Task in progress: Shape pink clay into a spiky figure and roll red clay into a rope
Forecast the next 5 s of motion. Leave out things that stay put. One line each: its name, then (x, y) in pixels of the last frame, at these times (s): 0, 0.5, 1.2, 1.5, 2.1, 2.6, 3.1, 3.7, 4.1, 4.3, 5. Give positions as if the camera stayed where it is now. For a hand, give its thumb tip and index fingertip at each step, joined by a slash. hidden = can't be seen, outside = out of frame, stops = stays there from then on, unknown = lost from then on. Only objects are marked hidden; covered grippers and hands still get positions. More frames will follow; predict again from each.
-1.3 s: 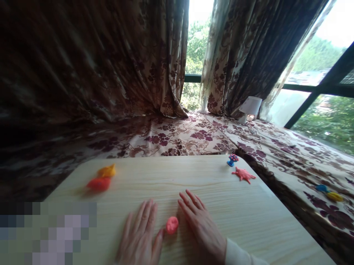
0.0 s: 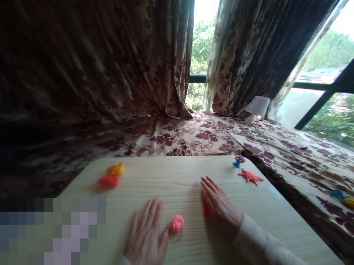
red clay piece: (207, 209) (209, 218) (214, 232) (200, 203) hidden hidden hidden hidden hidden hidden hidden
right hand: (204, 200)/(197, 186) (196, 202)/(191, 187) (214, 229)/(201, 210) (194, 204)/(190, 188) (196, 200)/(191, 187) (192, 201)/(187, 187) (190, 216)/(183, 197) (191, 213)/(185, 196) (212, 239)/(198, 217) (194, 210)/(188, 193) (198, 205)/(191, 191)

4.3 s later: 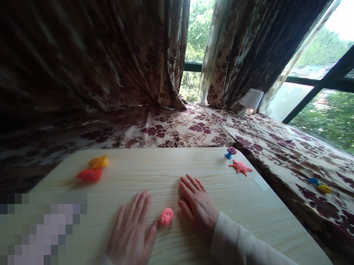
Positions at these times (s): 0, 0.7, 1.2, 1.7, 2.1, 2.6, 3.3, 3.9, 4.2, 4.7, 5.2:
red clay piece: hidden hidden hidden (206, 186) (202, 197) (191, 204) hidden hidden hidden hidden hidden
right hand: (184, 202)/(179, 185) (189, 197)/(182, 183) (186, 189)/(181, 178) (217, 183)/(209, 178) (202, 203)/(196, 192) (190, 204)/(188, 205) (192, 210)/(183, 197) (199, 221)/(188, 202) (183, 203)/(175, 188) (185, 205)/(179, 191) (185, 208)/(176, 194)

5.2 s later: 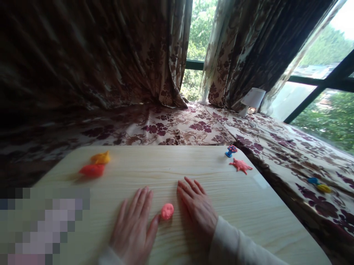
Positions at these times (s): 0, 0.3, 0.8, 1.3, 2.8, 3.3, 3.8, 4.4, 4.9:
red clay piece: hidden (202, 216) hidden hidden (184, 171) hidden hidden hidden hidden
right hand: (185, 203)/(177, 190) (201, 214)/(192, 196) (195, 195)/(189, 183) (191, 187)/(188, 176) (185, 162)/(179, 164) (197, 222)/(186, 215) (205, 229)/(194, 211) (201, 228)/(192, 210) (204, 221)/(195, 203)

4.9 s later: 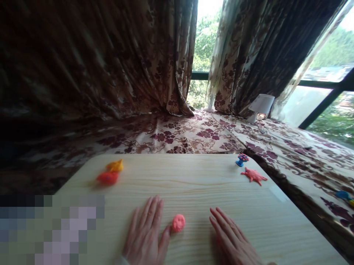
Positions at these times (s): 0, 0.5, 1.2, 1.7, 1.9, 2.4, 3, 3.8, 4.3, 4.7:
pink clay lump: (178, 223) (178, 223) (178, 223) (178, 223) (178, 223) (178, 223) (178, 223) (178, 224) (163, 184) (161, 186)
red clay piece: hidden hidden hidden hidden hidden hidden (217, 230) (226, 208) hidden hidden
left hand: (164, 227)/(163, 201) (165, 227)/(163, 202) (164, 227)/(164, 201) (163, 227)/(163, 202) (163, 227)/(163, 201) (164, 228)/(164, 201) (164, 227)/(164, 201) (178, 223)/(179, 206) (166, 179)/(162, 173) (160, 178)/(157, 169)
right hand: (217, 236)/(206, 215) (213, 217)/(204, 200) (216, 234)/(204, 213) (211, 213)/(201, 198) (207, 235)/(193, 216) (215, 229)/(203, 209) (217, 229)/(207, 209) (219, 202)/(212, 197) (184, 191)/(183, 186) (192, 203)/(186, 191)

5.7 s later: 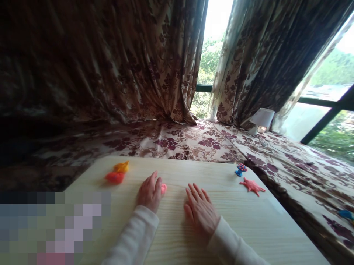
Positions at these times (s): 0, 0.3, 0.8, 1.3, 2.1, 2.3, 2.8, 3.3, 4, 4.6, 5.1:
red clay piece: hidden hidden (208, 223) (194, 218) (203, 226) (192, 217) (202, 224) (188, 213) (190, 218) (186, 206) (185, 211)
right hand: (187, 206)/(185, 190) (186, 207)/(186, 189) (190, 251)/(187, 216) (187, 231)/(187, 204) (191, 256)/(191, 219) (187, 225)/(186, 201) (192, 255)/(189, 219) (186, 213)/(184, 194) (184, 225)/(185, 200) (179, 206)/(182, 187) (179, 212)/(180, 191)

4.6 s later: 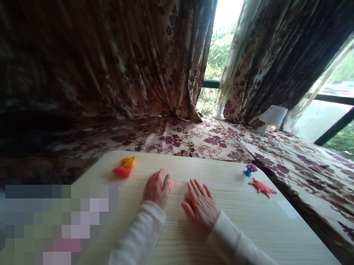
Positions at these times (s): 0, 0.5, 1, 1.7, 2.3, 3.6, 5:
red clay piece: (191, 204) (191, 208) (196, 214) (204, 223) (206, 228) (197, 200) (192, 195)
left hand: (169, 176)/(166, 169) (168, 176)/(165, 169) (168, 176)/(165, 169) (168, 176)/(165, 168) (167, 175)/(164, 168) (192, 210)/(196, 200) (182, 198)/(181, 187)

